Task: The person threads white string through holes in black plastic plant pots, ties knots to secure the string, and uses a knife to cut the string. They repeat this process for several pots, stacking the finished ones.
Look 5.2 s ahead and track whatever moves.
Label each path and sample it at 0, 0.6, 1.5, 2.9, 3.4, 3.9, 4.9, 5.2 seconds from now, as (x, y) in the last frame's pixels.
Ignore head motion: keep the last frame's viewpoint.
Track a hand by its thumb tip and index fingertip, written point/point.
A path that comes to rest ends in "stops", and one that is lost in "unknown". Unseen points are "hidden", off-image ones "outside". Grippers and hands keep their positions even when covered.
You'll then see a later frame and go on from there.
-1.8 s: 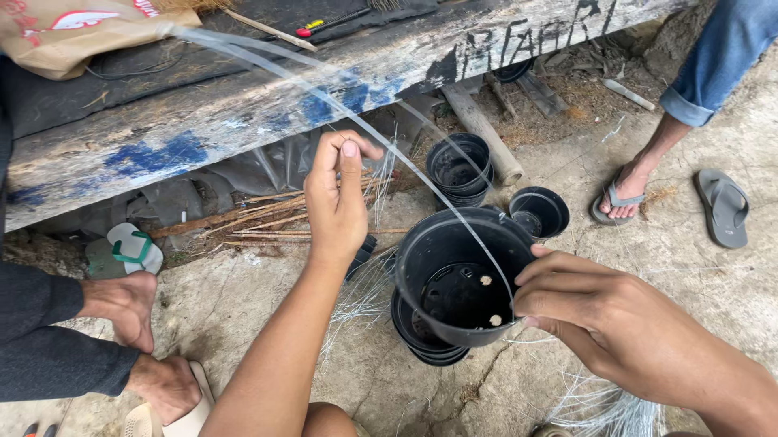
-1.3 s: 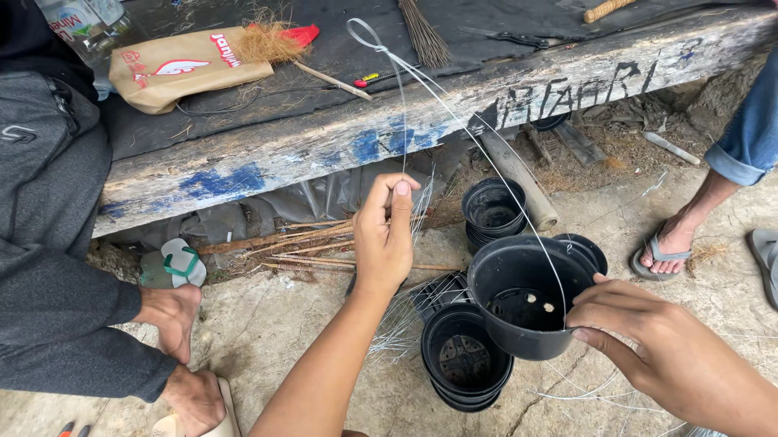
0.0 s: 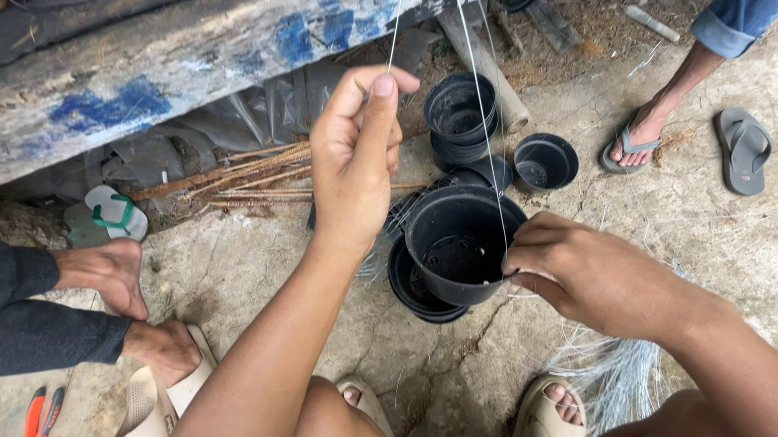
black plastic plant pot: (466, 243) (461, 241) (447, 254) (433, 252) (437, 245) (444, 223) (486, 284) (488, 269)
three-strand wire hanger: (456, 61) (445, 70) (364, 138) (346, 179) (351, 150) (336, 133) (280, 278) (279, 155)
left hand: (385, 85)/(414, 95) (400, 106)/(424, 116) (378, 122)/(395, 143) (397, 233)/(389, 232) (396, 225)/(384, 224) (390, 212)/(384, 214) (414, 142)/(389, 89) (392, 136)/(403, 140)
right hand: (514, 290)/(510, 276) (505, 304)/(495, 287) (491, 309)/(486, 294) (477, 296)/(480, 291) (480, 291)/(477, 282) (487, 232)/(502, 206) (527, 235)/(498, 234) (531, 224)/(505, 230)

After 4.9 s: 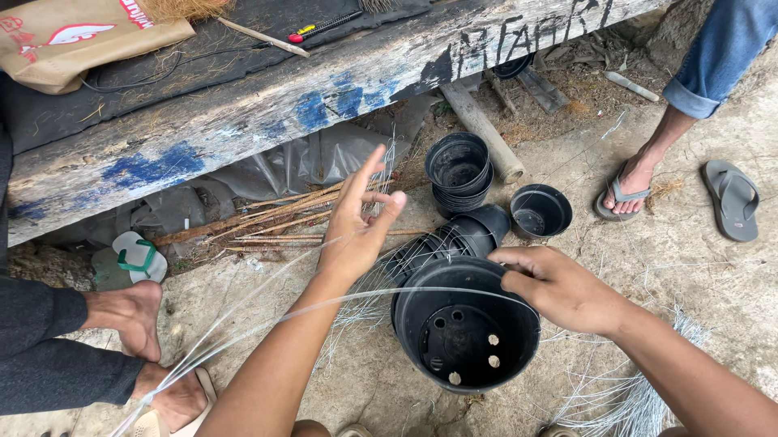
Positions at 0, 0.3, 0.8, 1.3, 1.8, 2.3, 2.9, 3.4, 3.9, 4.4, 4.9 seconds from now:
black plastic plant pot: (467, 323) (468, 309) (473, 259) (475, 241) (480, 240) (515, 281) (533, 319) (519, 331) stops
three-strand wire hanger: (286, 316) (290, 211) (408, 94) (418, 103) (422, 99) (557, 78) (544, 71) (531, 81) (530, 83) (527, 85) (522, 89)
left hand: (401, 200)/(381, 158) (384, 194)/(396, 197) (397, 213)/(402, 248) (389, 229)/(396, 248) (380, 248)/(372, 251) (410, 244)/(426, 242) (485, 303)/(479, 280) (468, 272)/(452, 255) (473, 276)/(453, 257) stops
right hand: (500, 279)/(477, 278) (503, 269)/(483, 274) (521, 237)/(501, 238) (533, 228)/(516, 225) (532, 222)/(512, 225) (554, 239)/(534, 241) (548, 260)/(529, 264) (533, 266)/(507, 262) (537, 265)/(521, 275) (536, 267)/(514, 267) (535, 266)/(513, 263)

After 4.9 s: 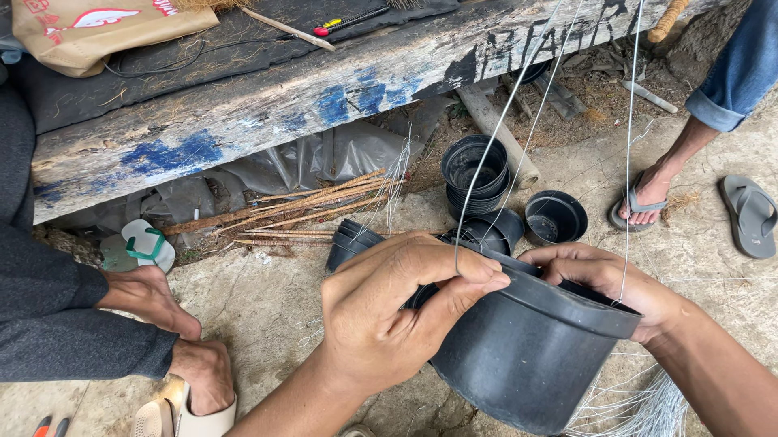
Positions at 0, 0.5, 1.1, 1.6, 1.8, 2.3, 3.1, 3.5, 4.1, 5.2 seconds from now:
black plastic plant pot: (530, 344) (531, 323) (519, 313) (526, 316) (524, 320) (520, 316) (530, 324) (537, 329) (538, 328) (511, 268)
three-strand wire hanger: (547, 91) (584, 106) (563, 90) (569, 87) (576, 94) (562, 98) (575, 96) (584, 95) (590, 98) (258, 142)
left hand: (499, 282)/(480, 263) (505, 282)/(495, 269) (488, 265)/(469, 270) (494, 270)/(467, 267) (495, 274)/(477, 252) (485, 288)/(476, 264) (495, 297)/(484, 281) (508, 313)/(497, 290) (508, 320)/(503, 299) (393, 251)/(393, 246)
right hand: (546, 274)/(523, 270) (545, 260)/(523, 266) (542, 268)/(515, 267) (548, 266)/(521, 259) (552, 267)/(523, 258) (558, 264)/(526, 260) (558, 269)/(522, 264) (556, 267)/(524, 265) (559, 273)/(528, 265) (604, 269)/(605, 214)

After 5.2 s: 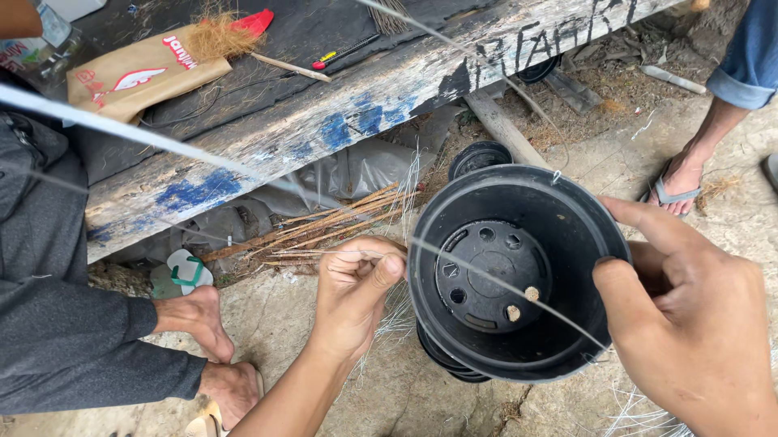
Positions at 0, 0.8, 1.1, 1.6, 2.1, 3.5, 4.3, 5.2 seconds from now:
black plastic plant pot: (517, 273) (518, 274) (512, 288) (502, 277) (485, 275) (532, 326) (514, 318) (514, 324)
three-strand wire hanger: (261, 176) (278, 214) (311, 101) (395, 73) (522, 79) (526, 97) (550, 96) (554, 92)
left hand: (396, 265)/(398, 260) (415, 275)/(411, 266) (423, 285)/(421, 273) (405, 270)/(407, 258) (400, 255)/(399, 240) (448, 271)/(441, 266) (439, 271)/(433, 268) (443, 270)/(436, 271)
right hand: (611, 268)/(608, 211) (604, 261)/(595, 208) (596, 265)/(573, 219) (579, 263)/(562, 227) (550, 256)/(524, 235) (561, 268)/(534, 257) (549, 283)/(530, 261) (547, 293)/(529, 273)

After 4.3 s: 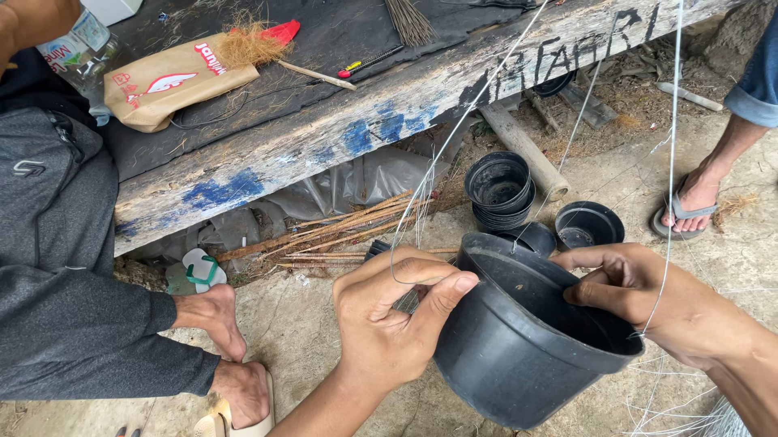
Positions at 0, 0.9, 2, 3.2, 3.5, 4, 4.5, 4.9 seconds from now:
black plastic plant pot: (535, 330) (533, 337) (564, 377) (481, 363) (475, 338) (500, 370) (491, 393) (554, 434)
three-strand wire hanger: (581, 109) (585, 106) (529, 126) (529, 273) (542, 309) (551, 265) (519, 282) (525, 363)
left hand: (470, 278)/(464, 275) (473, 278)/(466, 278) (517, 348)/(509, 331) (488, 301)/(483, 310) (531, 307)/(522, 330) (518, 308)/(494, 328) (455, 295)/(434, 325) (488, 370)/(491, 359)
right hand: (572, 296)/(551, 273) (569, 307)/(549, 286) (554, 311)/(527, 318) (579, 296)/(586, 293) (555, 327)/(559, 317) (570, 298)/(575, 297) (623, 272)/(612, 274) (578, 356)/(594, 355)

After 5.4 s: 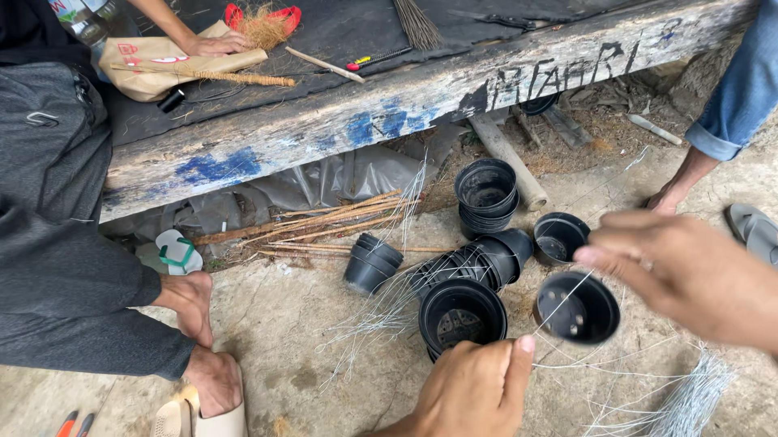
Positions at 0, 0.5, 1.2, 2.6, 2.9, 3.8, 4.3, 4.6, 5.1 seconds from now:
black plastic plant pot: (576, 308) (571, 308) (593, 355) (666, 326) (663, 314) (640, 331) (576, 335) (559, 365) (543, 386)
three-strand wire hanger: (559, 303) (579, 288) (643, 335) (661, 290) (655, 282) (636, 279) (636, 283) (608, 300) (584, 343)
left hand: (532, 342)/(516, 385) (530, 377)/(504, 409) outside (661, 275)/(653, 276) (654, 263)/(646, 264) (643, 249)/(634, 249) (662, 252)/(656, 250) (626, 257)/(620, 257) (594, 315)/(589, 312)
right hand: (591, 269)/(598, 276) (628, 199)/(652, 211) (762, 357)/outside (665, 343)/(666, 356) (676, 364)/(680, 378) (688, 429)/(679, 417) (614, 352)/(606, 346) (566, 337)/(566, 334) (552, 339)/(562, 343)

